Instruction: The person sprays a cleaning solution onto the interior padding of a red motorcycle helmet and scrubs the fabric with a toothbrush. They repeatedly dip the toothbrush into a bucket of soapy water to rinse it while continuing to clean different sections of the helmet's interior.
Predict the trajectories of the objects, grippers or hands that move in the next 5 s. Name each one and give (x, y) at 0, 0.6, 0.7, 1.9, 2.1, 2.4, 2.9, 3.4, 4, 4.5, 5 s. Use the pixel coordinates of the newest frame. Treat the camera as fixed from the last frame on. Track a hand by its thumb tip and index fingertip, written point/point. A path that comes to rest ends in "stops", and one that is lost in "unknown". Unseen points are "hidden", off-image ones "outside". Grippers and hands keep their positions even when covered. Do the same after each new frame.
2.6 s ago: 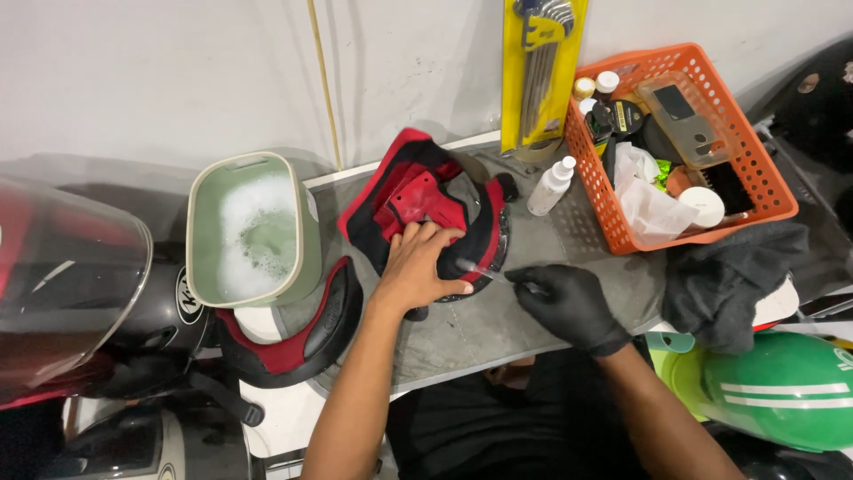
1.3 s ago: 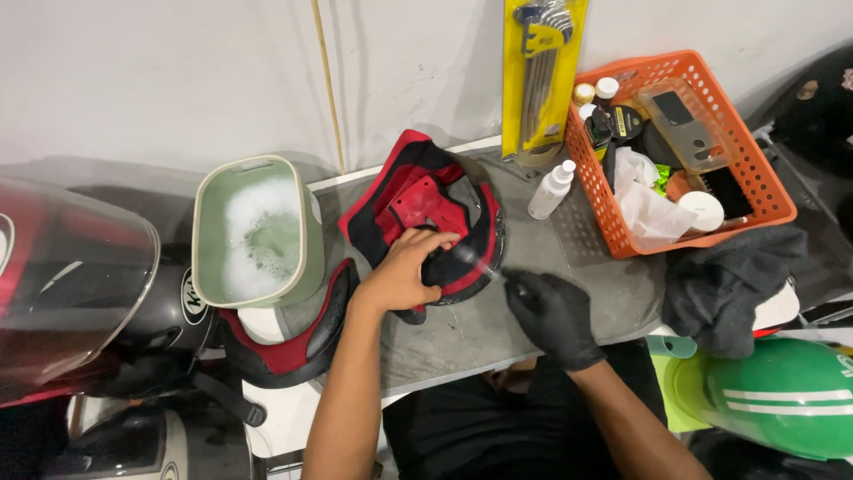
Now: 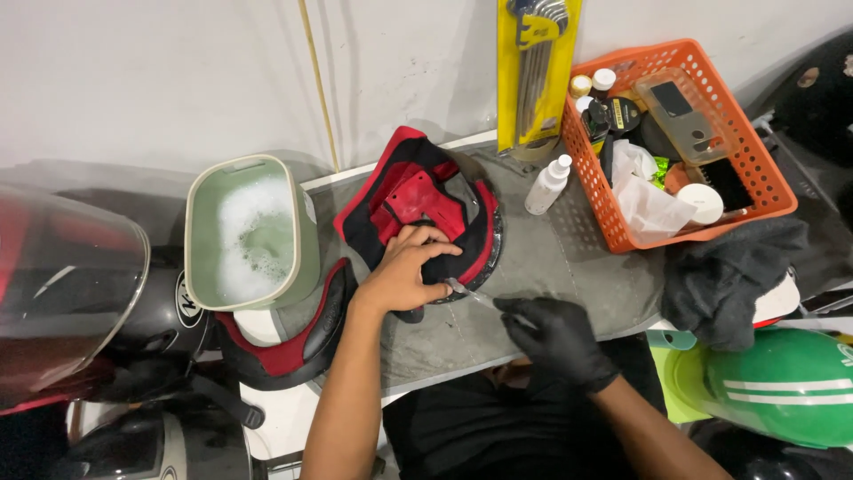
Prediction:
clear toothbrush: (485, 301) (468, 315) (468, 315) (524, 264) (515, 275) (517, 247) (501, 263) (475, 285) (483, 242) (402, 227) (324, 211)
red and black helmet liner: (420, 213) (422, 214) (423, 214) (424, 217) (424, 217) (425, 216) (421, 213) (420, 211) (420, 216) (434, 202) (444, 202)
left hand: (448, 293)/(458, 255) (431, 281)/(462, 256) (431, 280)/(463, 256) (433, 281)/(461, 257) (435, 282)/(461, 257) (439, 287)/(461, 258) (443, 277)/(457, 232) (441, 281)/(454, 224) (444, 282)/(456, 244) (452, 272)/(443, 232) (454, 278)/(456, 235)
right hand: (506, 312)/(512, 298) (494, 335)/(482, 321) (491, 336)/(483, 322) (538, 281)/(539, 269) (526, 293)/(531, 283) (532, 268)/(533, 255) (521, 275)/(518, 261) (496, 293)/(495, 278) (498, 254)/(490, 235) (277, 216)/(285, 220) (341, 206)/(343, 200)

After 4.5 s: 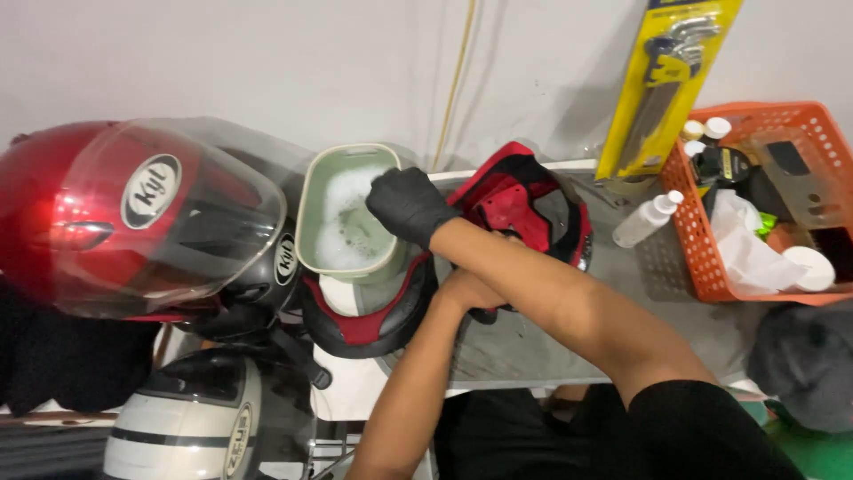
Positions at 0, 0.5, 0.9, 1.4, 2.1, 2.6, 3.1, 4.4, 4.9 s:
clear toothbrush: (499, 232) (429, 206) (602, 279) (569, 296) (574, 301) (581, 291) (581, 277) (575, 287) (573, 288)
left hand: (526, 287)/(521, 248) (523, 294)/(531, 254) (522, 292)/(534, 270) (529, 299)/(540, 262) (528, 298)/(539, 260) (528, 302)/(539, 260) (527, 304)/(539, 238) stops
right hand: (380, 203)/(386, 208) (447, 203)/(446, 199) (628, 295)/(624, 283) (590, 307)/(589, 303) (585, 312)/(589, 313) (590, 308)/(591, 304) (589, 306)/(591, 294) (588, 300)/(586, 291) (585, 300)/(584, 289)

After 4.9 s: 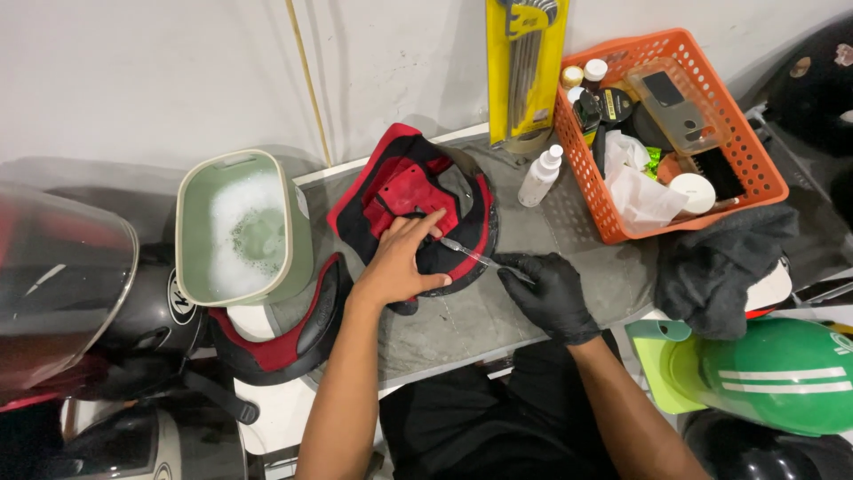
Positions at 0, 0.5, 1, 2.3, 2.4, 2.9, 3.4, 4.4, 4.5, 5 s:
left hand: (445, 286)/(443, 215) (448, 274)/(446, 217) (448, 273)/(446, 223) (451, 277)/(448, 239) stops

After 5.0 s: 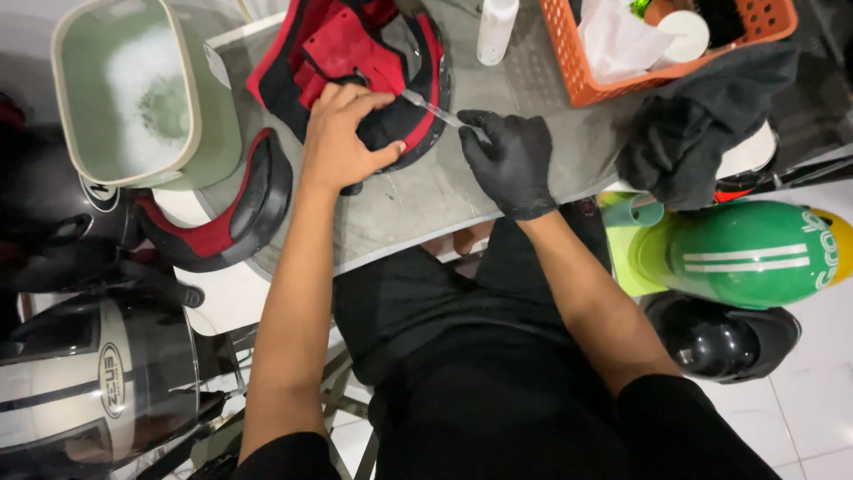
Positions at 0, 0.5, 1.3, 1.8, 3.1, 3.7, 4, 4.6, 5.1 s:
clear toothbrush: (446, 117) (445, 114) (449, 127) (445, 137) (464, 98) (459, 122) (454, 125) (467, 107) (463, 134)
red and black helmet liner: (353, 69) (351, 78) (351, 83) (350, 87) (348, 60) (351, 59) (350, 54) (352, 61) (347, 50)
left hand: (401, 145)/(392, 98) (401, 146)/(391, 100) (401, 148)/(391, 100) (401, 149)/(391, 99) (400, 150)/(392, 99) (399, 148)/(392, 97) (400, 151)/(393, 97) (398, 147)/(393, 97) (388, 110)/(388, 79)
right hand: (464, 132)/(458, 117) (460, 132)/(453, 119) (467, 131)/(461, 119) (469, 133)/(461, 123) (487, 119)/(483, 111) (482, 124)/(479, 112) (479, 126)/(474, 116) (488, 122)/(495, 119) (495, 139)/(490, 126)

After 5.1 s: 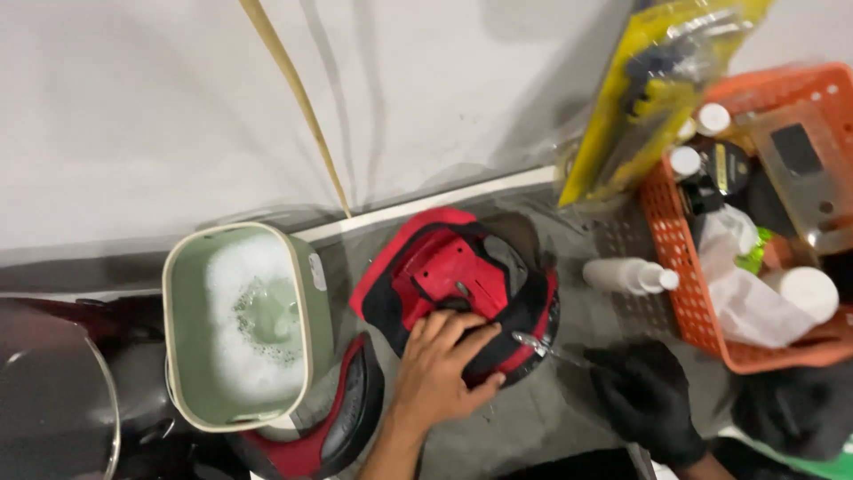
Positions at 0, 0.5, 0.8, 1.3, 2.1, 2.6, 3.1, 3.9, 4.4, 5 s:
clear toothbrush: (560, 355) (568, 342) (577, 332) (539, 341) (312, 297) (564, 379) (565, 360) (576, 357) (577, 352) (546, 394)
red and black helmet liner: (457, 291) (459, 290) (460, 289) (461, 292) (454, 333) (457, 326) (460, 300) stops
left hand: (504, 371)/(499, 326) (495, 366)/(493, 331) (491, 373)/(490, 337) (495, 375)/(495, 339) (449, 367)/(473, 343) (462, 385)/(449, 346) (483, 368)/(483, 340) (483, 366)/(486, 351) stops
right hand: (597, 370)/(591, 354) (618, 368)/(608, 349) (623, 362)/(607, 337) (573, 368)/(554, 341) (358, 281)/(348, 274) (598, 404)/(590, 388) (584, 409)/(597, 412) (595, 391)/(610, 389) (603, 400)/(603, 387) (571, 418)/(592, 436)

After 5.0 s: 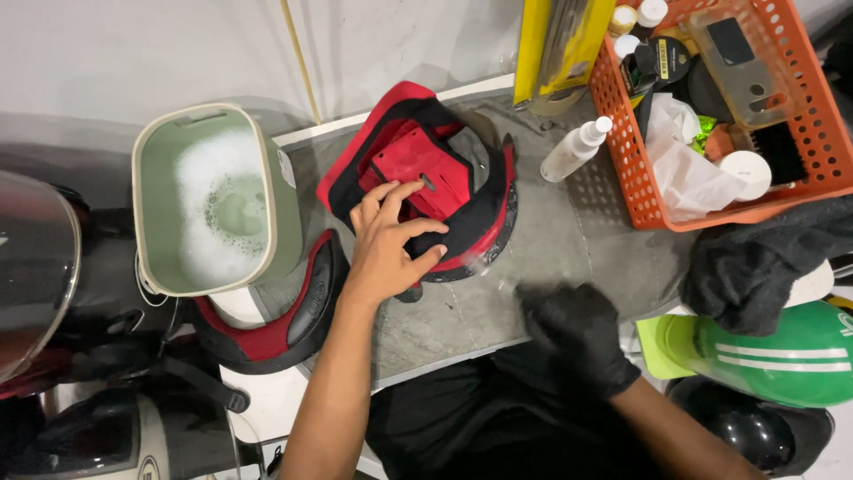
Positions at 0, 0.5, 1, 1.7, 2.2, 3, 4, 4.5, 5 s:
clear toothbrush: (507, 285) (529, 273) (530, 275) (538, 254) (542, 254) (548, 249) (585, 231) (547, 226) (530, 229)
right hand: (529, 305)/(549, 319) (533, 299)/(554, 305) (539, 299)/(551, 300) (548, 285)/(559, 284) (556, 270)/(553, 258) (560, 256)/(559, 244) (588, 252)/(590, 236) (559, 244)/(568, 241) (548, 251)/(557, 243)

